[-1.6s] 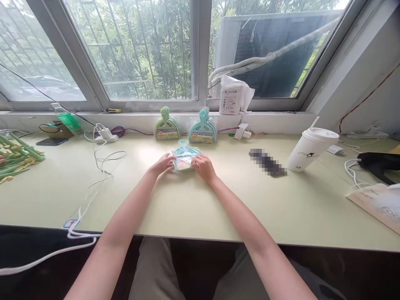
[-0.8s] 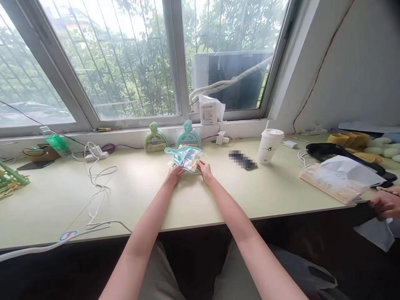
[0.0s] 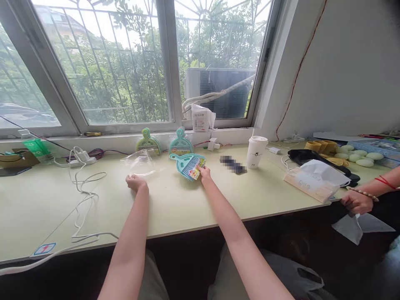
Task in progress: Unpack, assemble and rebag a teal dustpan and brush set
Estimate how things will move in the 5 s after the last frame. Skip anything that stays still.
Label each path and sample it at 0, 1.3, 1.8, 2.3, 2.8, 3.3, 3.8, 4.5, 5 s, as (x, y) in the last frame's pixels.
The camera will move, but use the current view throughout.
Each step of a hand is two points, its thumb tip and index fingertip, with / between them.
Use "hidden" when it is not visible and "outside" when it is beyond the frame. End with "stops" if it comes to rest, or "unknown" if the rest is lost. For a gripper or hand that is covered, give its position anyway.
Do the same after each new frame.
teal dustpan: (189, 166) (168, 164) (185, 170) (163, 171) (176, 181) (196, 187) (197, 191) (195, 189) (190, 186)
teal hand brush: (189, 165) (169, 164) (187, 172) (199, 168) (210, 180) (198, 184) (197, 189) (195, 188) (190, 185)
clear plastic bag: (140, 163) (129, 178) stops
colorful label card: (198, 169) (199, 165) (219, 166) stops
left hand: (137, 175)/(131, 174) (162, 165)/(164, 164) (181, 166)/(183, 169) (153, 169)/(156, 171) (162, 174)/(162, 179) (183, 179)/(182, 187) (180, 178)/(180, 172) (178, 180)/(181, 181) (188, 178)/(182, 170)
right hand: (195, 165)/(198, 164) (204, 163)/(199, 165) (188, 164)/(188, 164) (198, 162)/(198, 164) (203, 174)/(204, 172) (188, 178)/(191, 178) (188, 182)/(191, 181) (187, 180)/(189, 181) (194, 169)/(192, 167)

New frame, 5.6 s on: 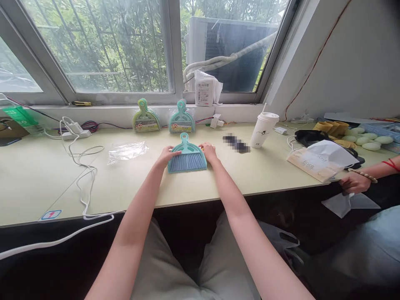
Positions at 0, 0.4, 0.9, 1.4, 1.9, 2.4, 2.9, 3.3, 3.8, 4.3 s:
teal dustpan: (186, 157) (169, 146) (176, 145) (175, 141) (185, 142) (187, 143) (186, 147) (183, 153) (183, 151) (178, 152)
teal hand brush: (186, 157) (169, 147) (176, 145) (175, 141) (185, 141) (187, 142) (186, 145) (183, 151) (183, 150) (178, 150)
clear plastic bag: (127, 152) (127, 152) (127, 152) (127, 152) (118, 152) (137, 159) (147, 151) (152, 147) (147, 149) (151, 144)
colorful label card: (208, 148) (199, 151) (182, 148) (180, 144) (190, 145) (192, 144) (191, 147) (189, 151) (187, 149) (181, 151)
left hand: (182, 153)/(176, 151) (163, 144)/(163, 143) (174, 142)/(173, 143) (176, 148)/(173, 141) (150, 151)/(144, 145) (156, 154)/(154, 153) (164, 157)/(169, 160) (159, 154)/(158, 153) (155, 155)/(154, 155) (155, 151)/(158, 151)
right hand: (200, 149)/(199, 149) (199, 151)/(199, 149) (177, 151)/(178, 143) (183, 143)/(189, 140) (191, 146)/(193, 144) (193, 146)/(194, 143) (193, 147)/(193, 144) (192, 152)/(190, 148) (190, 151)/(190, 147) (185, 153)/(185, 149)

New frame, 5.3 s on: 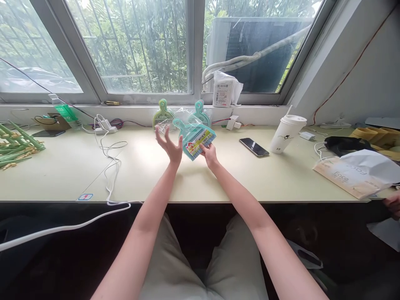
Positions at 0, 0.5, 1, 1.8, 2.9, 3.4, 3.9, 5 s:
teal dustpan: (196, 138) (202, 136) (204, 136) (203, 131) (200, 132) (199, 133) (199, 133) (202, 134)
teal hand brush: (196, 137) (202, 136) (204, 135) (203, 130) (200, 131) (199, 132) (199, 132) (202, 133)
clear plastic bag: (179, 123) (189, 129) (189, 130) (192, 124) (199, 129) (198, 130) (198, 131) (201, 134)
colorful label card: (200, 142) (207, 142) (209, 140) (208, 136) (204, 139) stops
left hand: (181, 137)/(175, 132) (196, 142)/(197, 137) (197, 142)/(198, 135) (188, 135)/(199, 136) (194, 142)/(180, 137) (191, 143)/(182, 138) (188, 142)/(182, 138) (195, 143)/(192, 141)
right hand: (199, 143)/(202, 142) (207, 143)/(207, 142) (208, 141)/(209, 139) (207, 138)/(209, 136) (203, 140)/(205, 140) (201, 141)/(204, 141) (201, 143)/(204, 141) (206, 143)/(208, 139)

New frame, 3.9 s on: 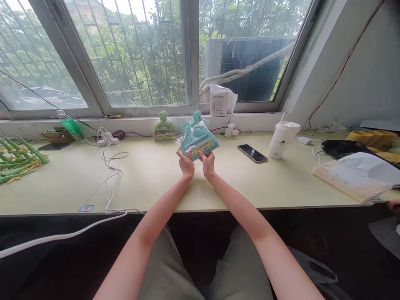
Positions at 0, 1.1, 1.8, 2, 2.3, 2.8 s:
teal dustpan: (198, 142) (201, 142) (190, 146) (192, 151) (199, 151) (202, 146)
teal hand brush: (198, 141) (201, 142) (190, 145) (192, 150) (199, 151) (202, 145)
clear plastic bag: (196, 140) (199, 142) (189, 147) (191, 152) (198, 152) (202, 146)
colorful label card: (202, 149) (203, 150) (192, 152) (194, 156) (201, 157) (202, 154)
left hand: (188, 150)/(181, 147) (194, 151)/(192, 149) (181, 153)/(182, 150) (185, 156)/(186, 154) (194, 159)/(193, 157) (195, 158)/(192, 155)
right hand: (200, 151)/(203, 149) (205, 151)/(207, 147) (210, 154)/(204, 147) (209, 150)/(207, 151) (212, 150)/(211, 150) (213, 153)/(214, 148)

